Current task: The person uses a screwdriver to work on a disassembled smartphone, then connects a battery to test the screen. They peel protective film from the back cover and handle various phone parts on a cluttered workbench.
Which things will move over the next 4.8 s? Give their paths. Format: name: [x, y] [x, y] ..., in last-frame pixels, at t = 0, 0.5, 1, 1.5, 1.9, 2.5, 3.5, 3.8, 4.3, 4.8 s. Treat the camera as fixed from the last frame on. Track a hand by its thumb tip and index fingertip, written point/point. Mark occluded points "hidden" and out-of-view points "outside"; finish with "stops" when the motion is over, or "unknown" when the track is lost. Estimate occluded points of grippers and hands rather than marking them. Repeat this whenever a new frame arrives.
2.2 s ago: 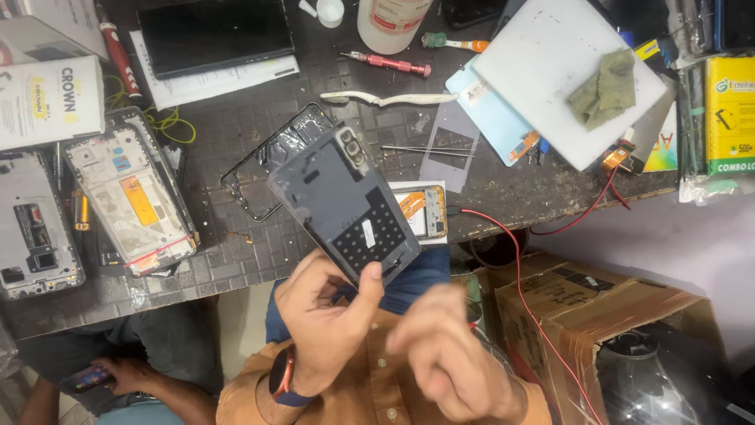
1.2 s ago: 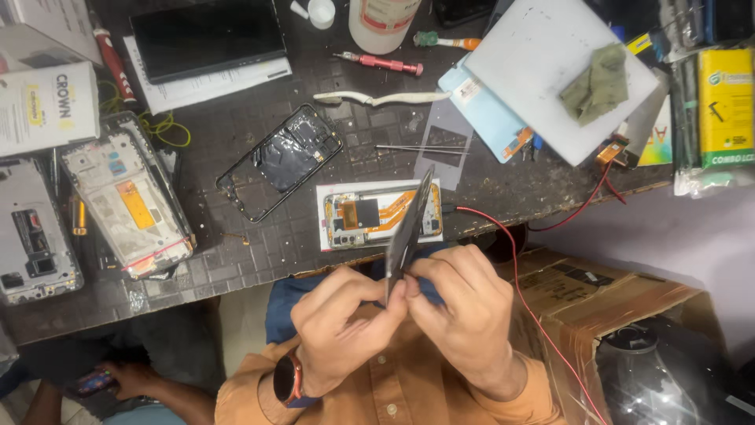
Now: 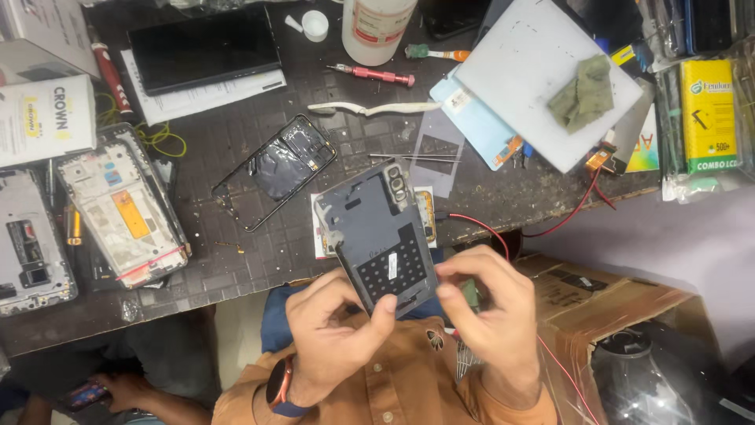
gray phone back cover: [376, 242] [379, 241] [407, 255] [408, 249] [396, 244] [411, 252] [385, 245] [398, 246] [412, 260] [408, 260]
left hand: [391, 298]/[374, 304] [393, 294]/[371, 302] [404, 308]/[377, 316] [398, 301]/[379, 306] [390, 295]/[371, 302] [393, 300]/[376, 303] [384, 294]/[359, 308] [391, 298]/[367, 308] [399, 308]/[380, 310] [400, 307]/[379, 310]
right hand: [442, 289]/[448, 272] [445, 282]/[452, 291] [434, 261]/[446, 252] [431, 252]/[439, 253] [481, 248]/[476, 248] [444, 228]/[448, 225] [537, 250]/[525, 271] [586, 392]/[559, 371] [412, 221]/[418, 193] [408, 211]/[420, 202]

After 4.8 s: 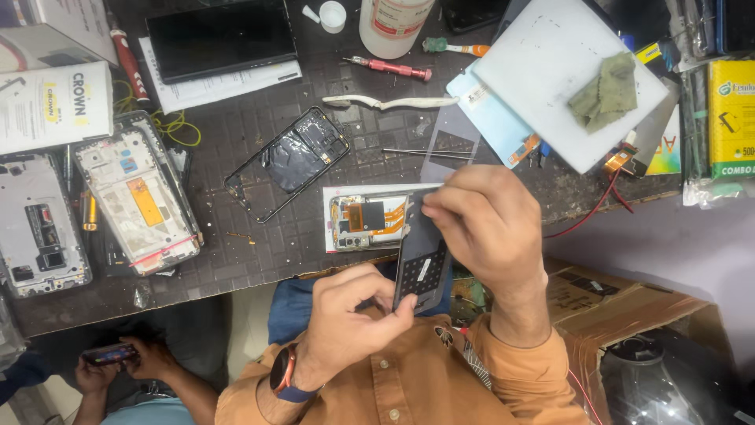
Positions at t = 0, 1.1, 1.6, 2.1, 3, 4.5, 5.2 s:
gray phone back cover: [422, 254] [419, 248] [424, 250] [425, 247] [401, 240] [401, 240] [386, 221]
left hand: [411, 300]/[391, 302] [402, 298]/[384, 305] [403, 294]/[391, 294] [406, 295]/[390, 300] [395, 294]/[375, 302] [397, 290]/[373, 303] [394, 280]/[370, 290]
right hand: [424, 204]/[438, 195] [517, 235]/[537, 236] [449, 209]/[460, 206] [496, 208]/[502, 207] [556, 230]/[528, 241] [510, 232]/[501, 237] [433, 266]/[438, 256]

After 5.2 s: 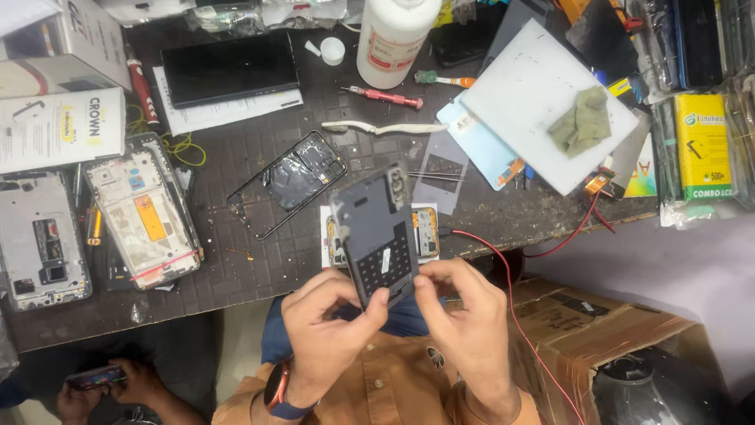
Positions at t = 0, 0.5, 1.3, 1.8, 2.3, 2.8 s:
gray phone back cover: [375, 236] [377, 234] [404, 252] [389, 268] [398, 263] [395, 260]
left hand: [382, 292]/[360, 303] [379, 290]/[364, 302] [391, 300]/[375, 303] [353, 258]/[346, 247] [339, 248]/[329, 252] [371, 265]/[367, 263]
right hand: [420, 279]/[425, 270] [476, 281]/[462, 294] [433, 246]/[442, 236] [423, 263]/[432, 253] [434, 258]/[441, 248] [434, 257]/[434, 244]

